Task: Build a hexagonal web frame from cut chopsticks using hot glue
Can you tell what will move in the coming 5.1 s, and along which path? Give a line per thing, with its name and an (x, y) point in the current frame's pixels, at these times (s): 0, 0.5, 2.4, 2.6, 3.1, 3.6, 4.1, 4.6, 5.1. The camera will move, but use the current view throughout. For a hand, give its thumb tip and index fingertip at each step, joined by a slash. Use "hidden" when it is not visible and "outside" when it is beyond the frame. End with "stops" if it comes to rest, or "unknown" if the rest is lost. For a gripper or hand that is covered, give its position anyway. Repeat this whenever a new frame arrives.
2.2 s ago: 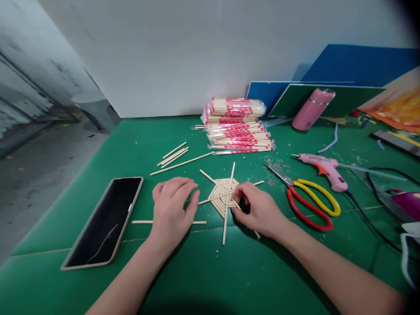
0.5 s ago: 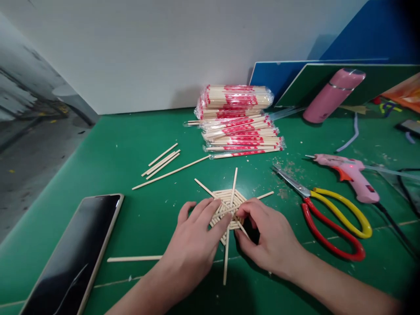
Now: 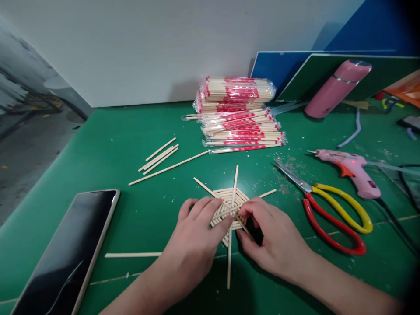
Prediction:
left hand: (215, 228)/(234, 219) (215, 227)/(233, 215) outside/(156, 284) (230, 234)/(240, 213) (230, 231)/(244, 216) (223, 230)/(245, 215) (226, 226)/(245, 219) stops
right hand: (243, 231)/(241, 220) (242, 229)/(241, 219) (244, 230)/(241, 220) (246, 232)/(242, 218) (247, 240)/(243, 222) (244, 230)/(244, 219) (252, 230)/(247, 220) stops

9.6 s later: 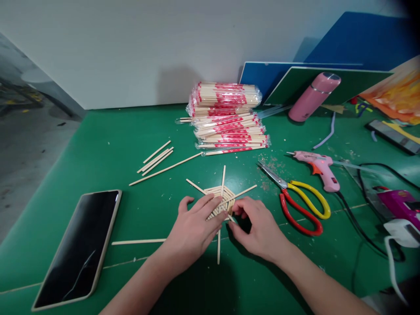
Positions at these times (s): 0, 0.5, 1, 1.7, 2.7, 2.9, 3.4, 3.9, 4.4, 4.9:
left hand: (220, 223)/(230, 215) (219, 223)/(229, 217) (219, 223)/(229, 217) (212, 216)/(225, 202) (218, 223)/(233, 216) (218, 224)/(233, 216) (220, 223)/(232, 213) (219, 223)/(233, 212) (218, 224)/(232, 215) (215, 219)/(224, 212)
right hand: (234, 222)/(233, 215) (237, 220)/(236, 224) (236, 221)/(237, 225) (237, 222)/(237, 225) (259, 250)/(253, 236) (267, 255)/(255, 237) (233, 222)/(231, 219) (237, 223)/(234, 217) (236, 232)/(239, 231) (238, 228)/(240, 232)

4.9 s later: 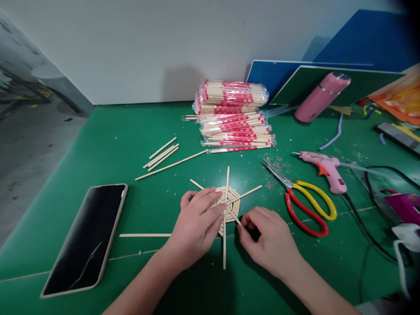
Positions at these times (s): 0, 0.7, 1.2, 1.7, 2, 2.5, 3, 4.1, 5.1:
long bare wooden chopstick: (164, 235) (164, 235) (164, 235) (164, 235) (164, 235) (159, 240) (196, 243) (196, 236) (195, 235)
left hand: (221, 215)/(229, 209) (228, 220)/(237, 212) (227, 221)/(238, 213) (226, 217)/(241, 209) (187, 214)/(190, 210) (170, 246)/(179, 241) (212, 250)/(220, 245) (223, 233)/(221, 231) (220, 229)/(219, 237)
right hand: (243, 225)/(245, 230) (255, 227)/(253, 224) (239, 223)/(236, 225) (266, 199)/(263, 194) (266, 203)/(265, 196) (266, 208)/(265, 201) (276, 201)/(274, 192) (244, 226)/(240, 226) (244, 227)/(241, 227)

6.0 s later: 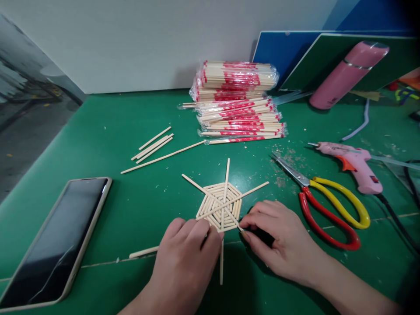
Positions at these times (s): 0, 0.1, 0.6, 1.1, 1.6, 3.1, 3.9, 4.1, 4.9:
long bare wooden chopstick: (184, 241) (185, 240) (186, 241) (186, 242) (186, 241) (180, 243) (153, 264) (142, 242) (164, 221)
scissors with red and yellow handles: (315, 189) (315, 189) (315, 189) (315, 189) (315, 189) (311, 187) (311, 188) (284, 196) (262, 231)
left hand: (219, 234)/(217, 246) (218, 234)/(217, 246) (217, 235)/(216, 249) (217, 235)/(215, 247) (218, 235)/(216, 249) (213, 234)/(211, 244) (192, 223)/(200, 240) (197, 204)/(198, 219) (203, 199)/(201, 210)
right hand: (247, 234)/(242, 234) (247, 235)/(242, 233) (247, 232)/(241, 231) (246, 234)/(242, 234) (246, 234)/(242, 234) (306, 198)/(303, 186) (365, 204)/(333, 193) (334, 224)/(297, 209) (284, 298)/(260, 226)

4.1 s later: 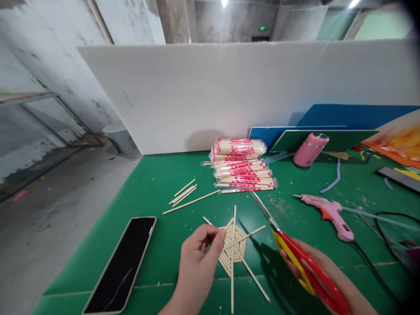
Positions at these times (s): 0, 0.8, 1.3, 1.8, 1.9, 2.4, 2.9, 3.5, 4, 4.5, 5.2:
long bare wooden chopstick: (210, 245) (212, 243) (215, 249) (216, 254) (216, 254) (223, 258) (221, 256) (221, 256) (222, 260) (226, 262) (226, 262)
scissors with red and yellow handles: (281, 238) (265, 269) (264, 271) (267, 275) (267, 274) (269, 274) (270, 272) (269, 273) (270, 278) stops
left hand: (226, 233)/(225, 242) (226, 233)/(225, 239) (229, 242)/(227, 250) (228, 247)/(228, 254) (228, 247)/(229, 255) (233, 256)/(238, 260) (233, 252)/(236, 257) (232, 252)/(236, 259) (232, 255)/(236, 261) (240, 258)/(239, 267) (240, 260)/(238, 272)
right hand: (296, 253)/(282, 245) outside/(261, 259) outside/(263, 263) (263, 304)/(264, 277) (263, 303)/(264, 274) (263, 294)/(269, 275) (265, 293)/(265, 261) (265, 293)/(270, 279) (272, 299)/(272, 285) (266, 294)/(271, 280) (266, 298)/(272, 277)

